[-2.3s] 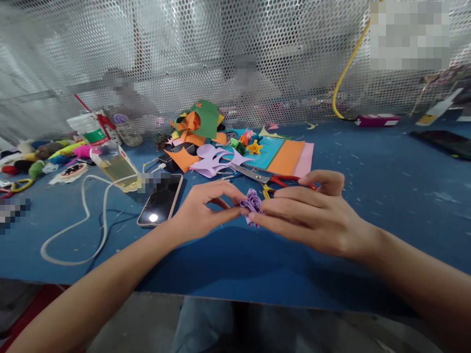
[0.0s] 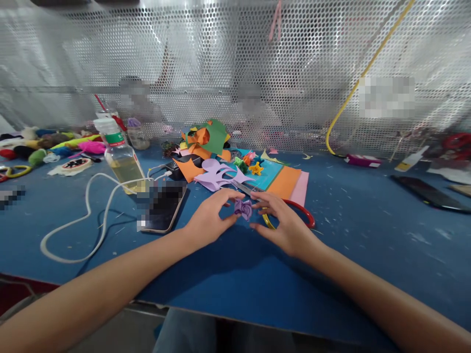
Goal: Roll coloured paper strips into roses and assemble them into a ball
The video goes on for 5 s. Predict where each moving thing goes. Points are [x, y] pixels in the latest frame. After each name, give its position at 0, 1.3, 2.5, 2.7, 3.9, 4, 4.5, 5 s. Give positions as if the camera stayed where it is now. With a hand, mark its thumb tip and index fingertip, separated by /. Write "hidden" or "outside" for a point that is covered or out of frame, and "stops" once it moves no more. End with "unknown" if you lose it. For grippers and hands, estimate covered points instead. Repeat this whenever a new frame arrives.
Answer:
purple paper rose: [244, 208] [251, 176] [255, 177] stops
yellow paper rose: [256, 169] [256, 169] [267, 169] [272, 167] [283, 177] [282, 175] [278, 177] [278, 176]
light green paper rose: [238, 162] [238, 162] [241, 160] [240, 158] [243, 190] [244, 166] [258, 165] [258, 165]
teal paper rose: hidden hidden [257, 158] [257, 158] [257, 158] [257, 158] [258, 153] [259, 147]
left hand: [237, 213]/[245, 198] [249, 177]/[250, 171] [244, 159]/[243, 155] [243, 156]/[242, 152] [236, 186]/[239, 184] [240, 167]/[241, 165] [265, 150]/[263, 147] [274, 154]/[270, 150]
right hand: [254, 222]/[250, 195] [250, 165]/[251, 160] [261, 170]/[260, 166] [265, 167]/[265, 163] [274, 176]/[275, 169] [274, 176]/[275, 170] [272, 174]/[271, 169] unknown

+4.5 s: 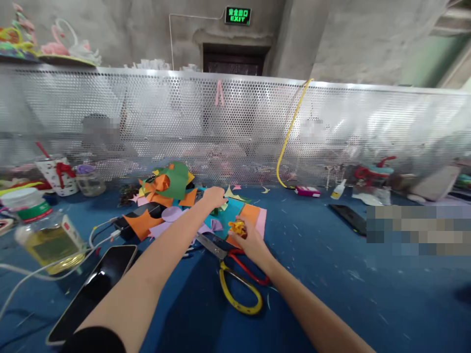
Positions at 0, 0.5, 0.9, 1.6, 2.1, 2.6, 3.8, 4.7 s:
yellow paper rose: [238, 228] [237, 230] [237, 231] [213, 272] [210, 279] [210, 282] stops
teal paper rose: [218, 203] [216, 201] [214, 199] [185, 314] stops
left hand: [226, 199]/[224, 194] [234, 201]/[231, 195] [221, 206]/[219, 190] [159, 259]/[158, 259] [126, 289]/[123, 246] [111, 287]/[94, 282] [122, 291]/[106, 293] [124, 257]/[110, 268]

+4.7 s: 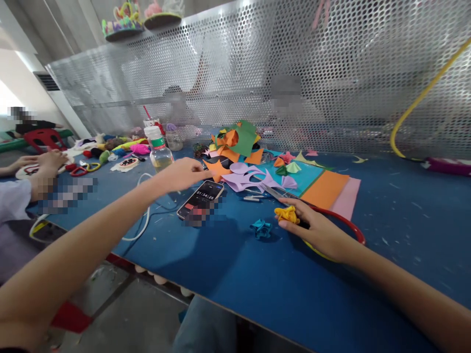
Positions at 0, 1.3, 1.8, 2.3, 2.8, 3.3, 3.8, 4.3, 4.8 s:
yellow paper rose: [286, 215] [297, 202] [300, 208] [305, 208] [282, 222] [284, 217] [289, 217] [286, 225] [281, 225]
teal paper rose: [261, 228] [270, 220] [270, 209] [272, 202] [272, 201] [275, 199] [279, 198] [278, 201] [274, 205]
left hand: [215, 173]/[201, 183] [267, 220]/[265, 218] [262, 211]/[262, 204] [270, 205]/[271, 201] [272, 209]/[264, 202] [270, 206]/[268, 209] [281, 217]/[283, 209] [278, 220]/[283, 217] [278, 219]/[276, 222]
right hand: [278, 220]/[276, 199] [291, 205]/[291, 193] [286, 216]/[295, 191] [290, 213]/[298, 189] [276, 225]/[274, 212] [280, 216]/[280, 211] [285, 220]/[285, 213] [280, 238]/[280, 225] [282, 222]/[280, 227]

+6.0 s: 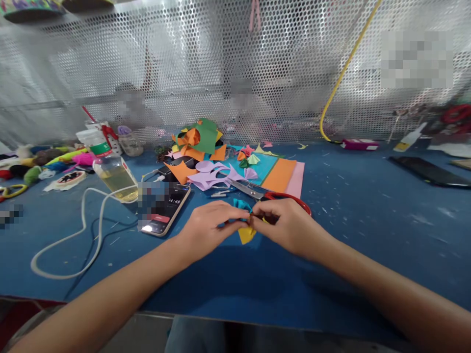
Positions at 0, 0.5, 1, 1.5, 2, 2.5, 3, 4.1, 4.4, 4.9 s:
yellow paper rose: [247, 231] [249, 232] [250, 233] [255, 240] [256, 240] [254, 245] [255, 246] [259, 245] stops
teal paper rose: [241, 206] [247, 212] [248, 214] [249, 216] [250, 218] [249, 221] hidden [253, 218] stops
left hand: [247, 222]/[249, 217] [244, 222]/[248, 212] [242, 223]/[247, 216] [248, 226]/[256, 218] [246, 223]/[254, 215] [245, 228]/[253, 214] [246, 227]/[250, 224] [254, 229]/[251, 218] [255, 228]/[255, 223] [249, 228]/[256, 216]
right hand: [249, 217]/[257, 228] [249, 218]/[263, 229] [250, 222]/[259, 228] [257, 223]/[270, 234] [258, 224]/[268, 236] [257, 229]/[269, 241] [257, 231]/[272, 246] [257, 231]/[273, 242] [256, 229]/[273, 241] [254, 229]/[269, 233]

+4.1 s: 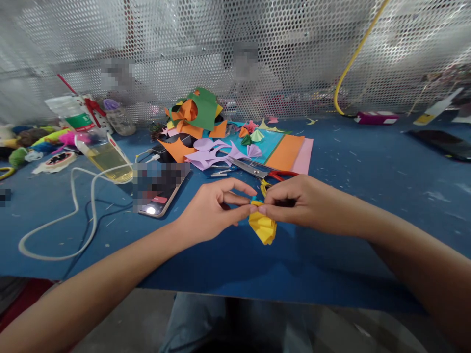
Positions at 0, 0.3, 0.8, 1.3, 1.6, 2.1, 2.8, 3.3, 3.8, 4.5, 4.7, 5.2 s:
yellow paper rose: [263, 225] [263, 224] [263, 225] [256, 214] [256, 214] [256, 214] [255, 220] [252, 216] [256, 222] [253, 216] [254, 213] [255, 195]
teal paper rose: [256, 197] [256, 197] [255, 197] [255, 195] [255, 193] [254, 190] [251, 194] [249, 189] [248, 195] [246, 191] [247, 190] [243, 171]
left hand: [258, 208]/[254, 197] [259, 207]/[258, 202] [252, 207]/[260, 194] [253, 200]/[255, 198] [252, 199]/[257, 197] [251, 197]/[257, 201] [253, 208]/[248, 209] [255, 205]/[251, 204] [255, 210]/[246, 211] [252, 204]/[245, 207] [256, 205]/[246, 207] [243, 195]/[234, 187]
right hand: [261, 210]/[278, 222] [260, 209]/[278, 220] [258, 209]/[274, 212] [254, 201]/[262, 211] [255, 200]/[261, 210] [258, 202]/[256, 208] [261, 204]/[258, 213] [262, 205]/[255, 201] [260, 214]/[257, 219] [257, 207]/[258, 210] [254, 208]/[251, 211] [280, 174]/[269, 168]

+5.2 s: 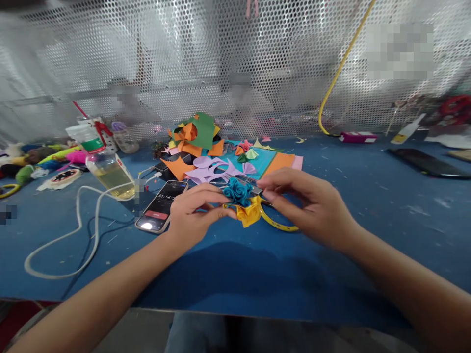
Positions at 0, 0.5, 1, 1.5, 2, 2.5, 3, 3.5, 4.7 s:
yellow paper rose: [249, 212] [250, 209] [248, 207] [243, 208] [243, 210] [244, 199] [244, 200] [244, 199] [244, 212]
teal paper rose: [238, 191] [244, 188] [248, 188] [249, 190] [248, 197] [251, 214] [249, 221] [250, 219] [244, 234]
left hand: [238, 212]/[230, 205] [238, 216]/[241, 195] [243, 220]/[246, 193] [240, 211]/[242, 192] [240, 207]/[244, 196] [247, 216]/[234, 207] [245, 213]/[244, 208] [235, 209]/[244, 211] [239, 215]/[251, 199]
right hand: [269, 193]/[260, 189] [263, 197]/[253, 184] [259, 196]/[258, 186] [257, 199]/[260, 196] [254, 206]/[249, 206] [256, 203]/[260, 207] [251, 207]/[257, 214] [251, 203]/[256, 210] [246, 213]/[248, 212]

